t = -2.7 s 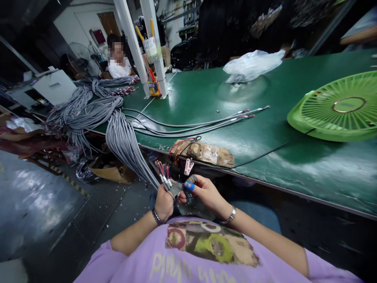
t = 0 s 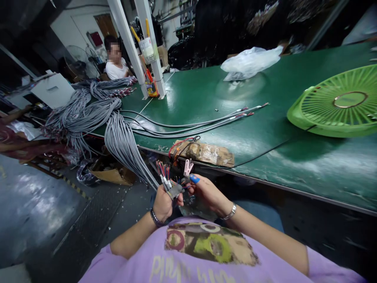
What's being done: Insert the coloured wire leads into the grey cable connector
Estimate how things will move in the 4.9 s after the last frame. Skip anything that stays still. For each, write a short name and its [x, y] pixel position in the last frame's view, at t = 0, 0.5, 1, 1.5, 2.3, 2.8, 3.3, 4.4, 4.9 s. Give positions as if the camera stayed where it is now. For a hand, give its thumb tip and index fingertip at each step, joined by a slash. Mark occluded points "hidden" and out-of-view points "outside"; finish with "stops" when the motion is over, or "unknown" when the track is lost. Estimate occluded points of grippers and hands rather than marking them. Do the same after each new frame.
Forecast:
bundle of grey cables with coloured wire ends: [169, 186] [175, 178] [175, 179] [173, 182] [174, 180] [170, 182] [172, 180] [175, 190] [174, 180]
left hand: [180, 185]/[179, 189] [187, 180]/[185, 185] [189, 181]/[187, 186] [186, 186]/[184, 189] [187, 181]/[186, 187] [182, 181]/[181, 185] [184, 179]/[184, 184] [188, 190]/[186, 199] [186, 179]/[186, 185]
right hand: [191, 176]/[189, 184] [194, 161]/[188, 171] [194, 158]/[185, 165] [191, 163]/[185, 167] [194, 159]/[185, 166] [193, 162]/[185, 167] [192, 164]/[186, 165] [186, 179]/[190, 181] [190, 160]/[185, 169]

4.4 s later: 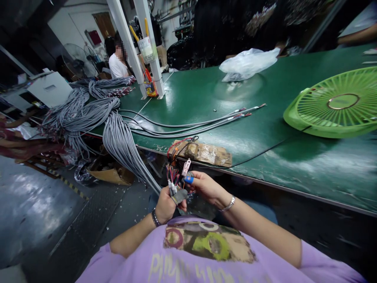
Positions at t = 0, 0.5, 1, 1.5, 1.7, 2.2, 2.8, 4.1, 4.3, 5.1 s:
bundle of grey cables with coloured wire ends: [174, 189] [172, 180] [173, 183] [174, 188] [175, 189] [169, 184] [170, 187] [165, 187] [168, 189] [171, 180]
left hand: [186, 190]/[185, 199] [184, 179]/[185, 185] [185, 182]/[185, 188] [186, 190]/[186, 196] [188, 192]/[185, 199] [180, 183]/[179, 189] [180, 187]/[181, 193] [176, 188]/[176, 192] [180, 192]/[178, 196] [183, 179]/[182, 183]
right hand: [185, 179]/[188, 181] [188, 160]/[184, 169] [193, 162]/[185, 173] [183, 185]/[183, 185] [181, 188]/[182, 187] [189, 188]/[192, 191] [183, 184]/[188, 188] [180, 186]/[180, 187] [180, 182]/[181, 183] [191, 165]/[187, 172]

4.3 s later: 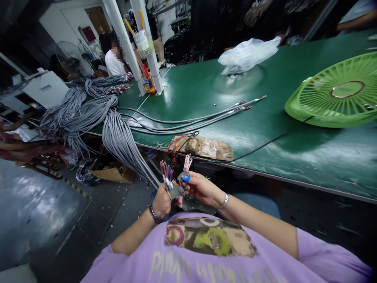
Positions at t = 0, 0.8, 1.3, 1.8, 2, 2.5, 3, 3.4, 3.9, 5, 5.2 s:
bundle of grey cables with coloured wire ends: [170, 186] [173, 176] [174, 175] [171, 181] [170, 180] [174, 176] [169, 180] [171, 174] [172, 176] [166, 184] [166, 180]
left hand: [182, 187]/[180, 191] [185, 175]/[184, 179] [185, 174]/[185, 180] [184, 179]/[183, 184] [182, 178]/[181, 182] [186, 174]/[185, 180] [181, 178]/[180, 183] [182, 171]/[182, 177] [183, 173]/[182, 179] [181, 186]/[181, 184] [181, 182]/[181, 180]
right hand: [182, 178]/[183, 179] [193, 160]/[188, 168] [192, 156]/[186, 161] [194, 155]/[185, 162] [191, 157]/[184, 161] [190, 158]/[184, 161] [192, 159]/[187, 163] [193, 158]/[186, 167] [191, 157]/[186, 159] [191, 165]/[188, 171] [190, 162]/[187, 167]

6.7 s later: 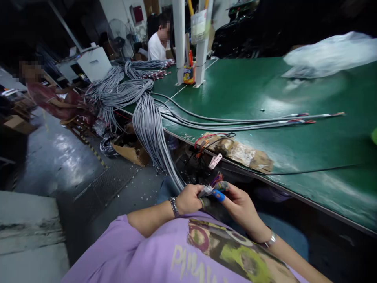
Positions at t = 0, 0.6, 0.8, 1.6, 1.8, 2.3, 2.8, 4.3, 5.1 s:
bundle of grey cables with coloured wire ends: [205, 191] [202, 183] [198, 182] [188, 173] [193, 174] [191, 174] [194, 177] [197, 165] [194, 166]
left hand: [216, 206]/[215, 202] [216, 192]/[216, 181] [211, 189]/[206, 178] [204, 177]/[201, 186] [209, 181]/[203, 190] [206, 179]/[203, 186] [209, 183]/[204, 192] [214, 173]/[206, 177] [211, 175]/[203, 178]
right hand: [213, 194]/[212, 193] [212, 189]/[210, 194] [212, 185]/[212, 186] [210, 178]/[211, 182] [206, 177]/[203, 178] [208, 175]/[208, 180] [211, 178]/[212, 182] [225, 153]/[211, 160] [223, 156]/[213, 159]

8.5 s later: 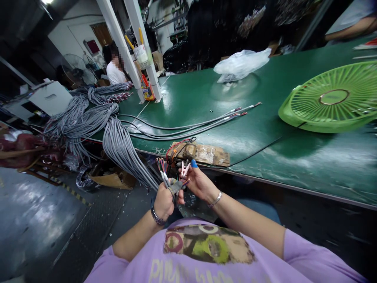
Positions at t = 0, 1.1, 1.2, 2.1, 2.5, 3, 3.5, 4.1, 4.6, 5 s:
bundle of grey cables with coloured wire ends: [166, 180] [167, 179] [166, 180] [168, 184] [168, 189] [174, 191] [173, 191] [162, 187] [162, 183] [166, 178]
left hand: [181, 182]/[179, 188] [183, 180]/[180, 187] [182, 181]/[179, 188] [182, 181]/[182, 188] [181, 188]/[181, 195] [189, 193]/[185, 199] [188, 191]/[185, 197] [177, 185]/[176, 187] [178, 183]/[177, 188] [183, 180]/[182, 184]
right hand: [191, 160]/[184, 167] [189, 162]/[183, 168] [191, 161]/[183, 168] [187, 163]/[183, 167] [184, 177]/[185, 184] [188, 182]/[189, 187] [182, 186]/[185, 189] [179, 183]/[184, 186] [192, 168]/[186, 178] [189, 163]/[184, 173]

